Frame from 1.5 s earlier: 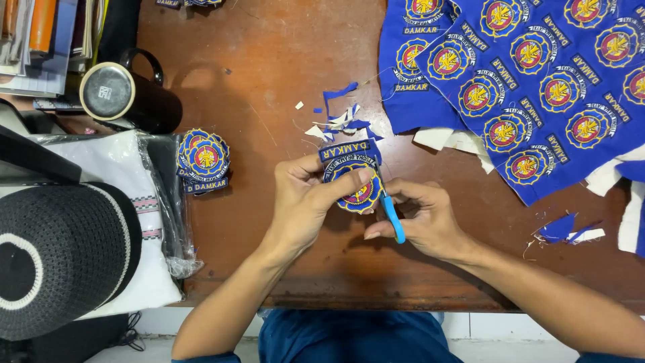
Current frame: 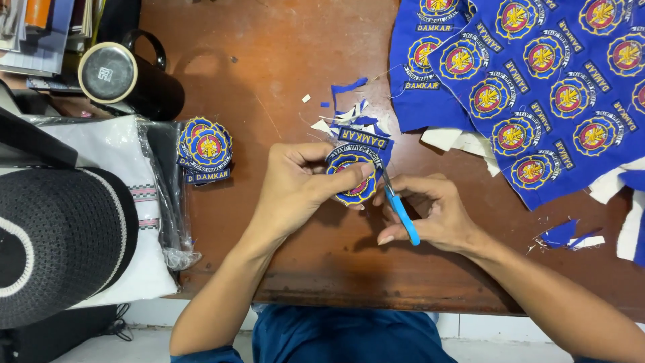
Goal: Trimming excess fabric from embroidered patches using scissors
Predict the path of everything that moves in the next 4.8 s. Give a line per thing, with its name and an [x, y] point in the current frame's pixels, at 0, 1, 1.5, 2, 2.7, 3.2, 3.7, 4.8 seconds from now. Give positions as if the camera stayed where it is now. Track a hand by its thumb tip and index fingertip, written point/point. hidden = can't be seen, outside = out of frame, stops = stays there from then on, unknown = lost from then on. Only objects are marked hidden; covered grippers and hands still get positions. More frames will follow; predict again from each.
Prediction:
embroidered DAMKAR patch: [356, 168] [349, 172] [349, 170] [348, 169] [349, 167] [349, 167] [352, 163] [381, 181]
blue-handled scissors: [396, 203] [392, 207] [390, 206] [390, 204] [390, 202] [390, 203] [408, 187] [440, 159]
left hand: [373, 171]/[365, 170] [364, 175]/[357, 176] [363, 175]/[358, 175] [362, 173]/[357, 174] [362, 172]/[358, 170] [363, 170]/[359, 170] [366, 164]/[360, 159] [394, 172]/[388, 156]
right hand: [374, 239]/[381, 211] [379, 246]/[378, 218] [378, 244]/[378, 216] [375, 241]/[378, 215] [372, 240]/[373, 215] [372, 242]/[375, 215] [383, 222]/[384, 194] [400, 171]/[416, 153]

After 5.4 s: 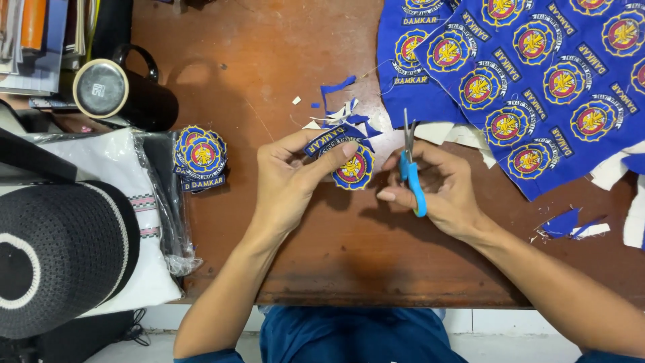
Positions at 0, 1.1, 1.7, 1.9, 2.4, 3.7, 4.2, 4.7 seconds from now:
embroidered DAMKAR patch: [347, 159] [356, 175] [354, 180] [353, 180] [353, 179] [319, 150] [335, 158] [337, 160]
blue-handled scissors: [410, 167] [394, 193] [393, 196] [393, 196] [391, 196] stops
left hand: [360, 146]/[351, 135] [367, 163]/[357, 147] [366, 170]/[356, 158] [366, 172]/[355, 160] [366, 171]/[356, 160] [332, 144]/[322, 131] [345, 153]/[338, 138] [346, 156]/[340, 143]
right hand: [381, 195]/[389, 169] [379, 226]/[379, 202] [374, 229]/[379, 205] [372, 228]/[376, 204] [365, 224]/[370, 201] [376, 231]/[375, 205] stops

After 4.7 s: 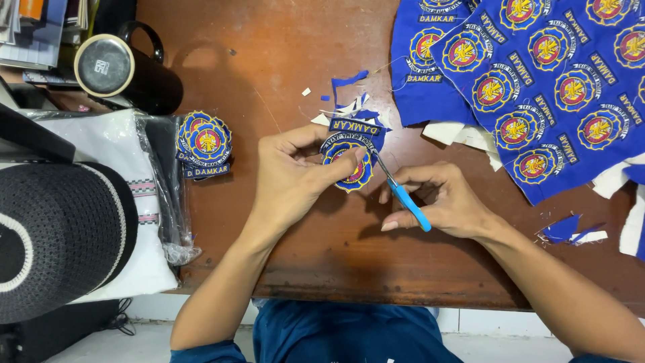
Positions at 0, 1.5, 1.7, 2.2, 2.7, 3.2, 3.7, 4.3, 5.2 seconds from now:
embroidered DAMKAR patch: [351, 154] [349, 158] [348, 153] [361, 162] [371, 175] [369, 176] [366, 177] [366, 176] [356, 161]
left hand: [361, 151]/[354, 137] [359, 148]/[348, 128] [356, 145]/[342, 128] [367, 151]/[354, 133] [378, 165]/[367, 146] [378, 169]/[367, 150] [376, 171]/[366, 151] [375, 169]/[365, 150] [364, 150]/[350, 131]

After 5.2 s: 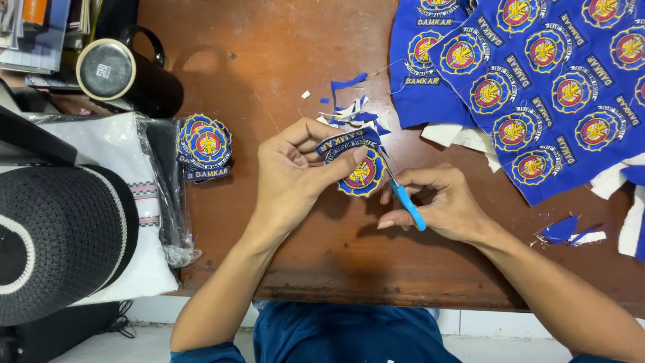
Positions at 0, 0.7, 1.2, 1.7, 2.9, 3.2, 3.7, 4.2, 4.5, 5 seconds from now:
embroidered DAMKAR patch: [356, 162] [356, 162] [355, 162] [353, 158] [375, 180] [375, 181] [373, 176] [356, 161] [351, 157] [337, 150]
blue-handled scissors: [400, 191] [399, 189] [399, 190] [399, 190] [434, 166] [436, 166] [437, 167] [424, 151] [416, 161] [396, 192]
left hand: [363, 152]/[350, 133] [364, 152]/[351, 134] [365, 152]/[352, 135] [361, 150]/[348, 133] [391, 166]/[387, 149] [390, 164]/[389, 151] [386, 158]/[388, 147] [369, 143]/[368, 129] [363, 138]/[358, 122] [355, 142]/[343, 123]
right hand: [379, 226]/[383, 207] [380, 222]/[384, 205] [379, 218]/[386, 204] [377, 225]/[383, 208] [395, 169]/[410, 151] [397, 171]/[416, 155] [398, 171]/[418, 159] [390, 165]/[407, 150] [383, 183]/[394, 162] [382, 234]/[387, 212]

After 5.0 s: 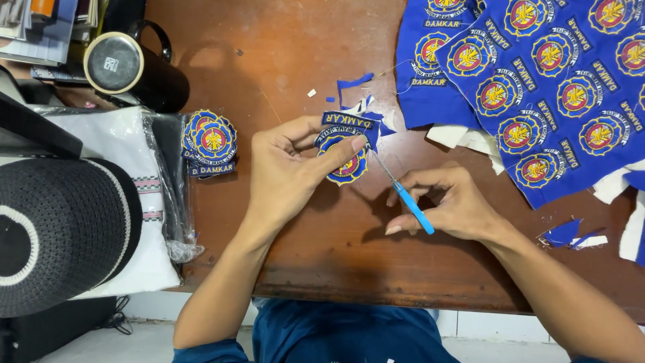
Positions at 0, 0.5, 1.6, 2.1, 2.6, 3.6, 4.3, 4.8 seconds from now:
embroidered DAMKAR patch: [345, 148] [347, 153] [346, 155] [347, 154] [353, 158] [364, 165] stops
left hand: [363, 140]/[351, 121] [369, 141]/[357, 122] [365, 145]/[357, 127] [367, 143]/[356, 126] [363, 145]/[349, 126] [372, 150]/[357, 133] stops

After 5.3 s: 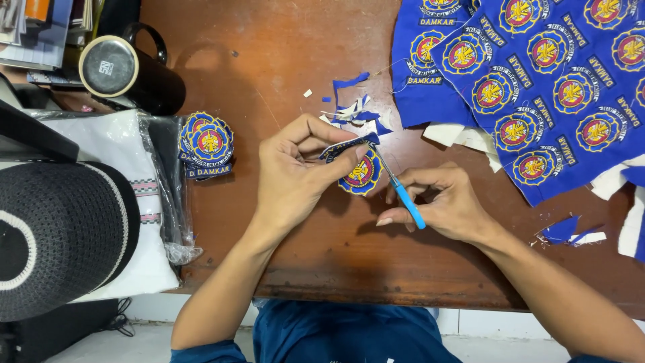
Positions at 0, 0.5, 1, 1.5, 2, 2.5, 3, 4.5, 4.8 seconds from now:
embroidered DAMKAR patch: [357, 165] [357, 166] [356, 164] [362, 160] [383, 176] [360, 156] [357, 159] [360, 164] [360, 164]
blue-handled scissors: [401, 190] [401, 190] [400, 189] [441, 160] [449, 151] [423, 161] [404, 188] stops
left hand: [362, 152]/[349, 137] [363, 152]/[350, 135] [364, 150]/[351, 134] [373, 143]/[361, 129] [397, 163]/[388, 145] [373, 141]/[361, 122] [369, 145]/[358, 124] [371, 151]/[361, 131] [369, 150]/[361, 129]
right hand: [382, 223]/[388, 207] [381, 223]/[388, 206] [380, 219]/[389, 205] [404, 170]/[416, 159] [410, 161]/[425, 147] [393, 193]/[402, 167] [385, 224]/[389, 198] stops

